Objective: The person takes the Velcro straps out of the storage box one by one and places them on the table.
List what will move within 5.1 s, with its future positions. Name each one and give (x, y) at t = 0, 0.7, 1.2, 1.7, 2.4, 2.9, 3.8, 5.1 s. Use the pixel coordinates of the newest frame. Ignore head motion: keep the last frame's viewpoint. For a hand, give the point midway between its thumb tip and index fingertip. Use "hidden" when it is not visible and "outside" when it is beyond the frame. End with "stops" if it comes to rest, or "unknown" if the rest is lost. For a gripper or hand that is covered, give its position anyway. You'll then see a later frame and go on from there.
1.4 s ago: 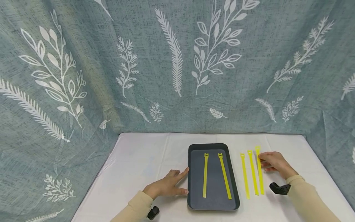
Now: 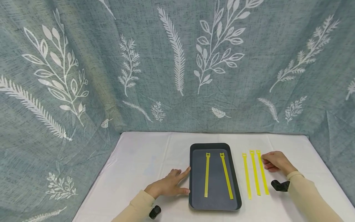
yellow Velcro strap: (207, 175) (207, 175) (207, 175) (207, 175) (207, 175) (206, 175) (195, 177) (192, 178)
right hand: (253, 157) (238, 129) (218, 133) (208, 142) (204, 153) (201, 156) (191, 159) (187, 161)

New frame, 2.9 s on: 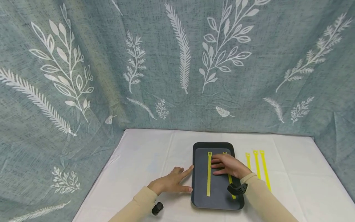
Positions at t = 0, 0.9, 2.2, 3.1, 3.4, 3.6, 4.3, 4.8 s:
yellow Velcro strap: (209, 174) (198, 176) (194, 177) (194, 177) (195, 178) (194, 179) (195, 181) (197, 178)
right hand: (204, 155) (194, 158) (190, 160) (188, 163) (187, 165) (186, 165) (188, 165) (188, 163)

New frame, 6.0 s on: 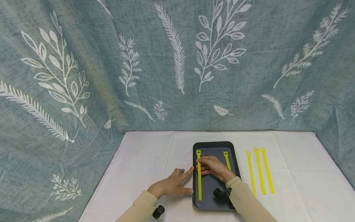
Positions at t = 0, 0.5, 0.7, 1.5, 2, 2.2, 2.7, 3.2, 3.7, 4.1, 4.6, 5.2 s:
yellow Velcro strap: (199, 175) (199, 174) (200, 173) (202, 172) (209, 164) (213, 157) (228, 142) (241, 134) (261, 131) (276, 134) (284, 141) (285, 151)
right hand: (189, 159) (189, 157) (190, 156) (193, 154) (198, 147) (202, 141) (216, 126) (228, 118) (246, 114) (260, 116) (267, 123) (269, 133)

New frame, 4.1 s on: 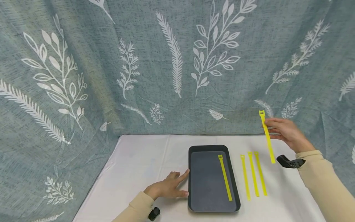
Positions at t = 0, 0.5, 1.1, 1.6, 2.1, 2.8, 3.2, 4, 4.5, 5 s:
yellow Velcro strap: (268, 137) (274, 142) (280, 150) (276, 160) (274, 165) (272, 166) (272, 166) (270, 171) (268, 172) (266, 168)
right hand: (253, 120) (260, 127) (261, 137) (261, 146) (259, 151) (259, 154) (259, 155) (256, 156) (256, 157) (259, 155)

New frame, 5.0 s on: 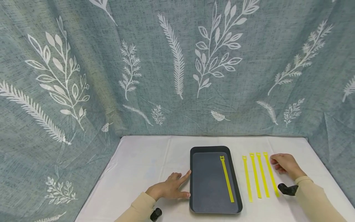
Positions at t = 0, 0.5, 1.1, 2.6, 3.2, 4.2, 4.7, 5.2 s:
yellow Velcro strap: (227, 179) (227, 179) (227, 179) (227, 179) (227, 178) (208, 184) (204, 185) (202, 186)
right hand: (261, 157) (257, 137) (248, 120) (214, 144) (208, 153) (196, 157) (198, 162) (196, 167)

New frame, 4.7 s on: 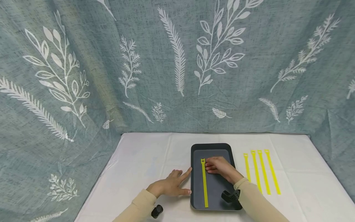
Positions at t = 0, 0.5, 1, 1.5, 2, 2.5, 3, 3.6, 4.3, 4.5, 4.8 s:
yellow Velcro strap: (205, 183) (203, 183) (194, 184) (193, 184) (193, 186) (195, 186) (197, 182) (201, 173) (209, 157) (209, 153) (213, 148)
right hand: (198, 159) (197, 164) (189, 166) (185, 169) (184, 169) (186, 168) (187, 166) (192, 156) (197, 140) (199, 138) (202, 133)

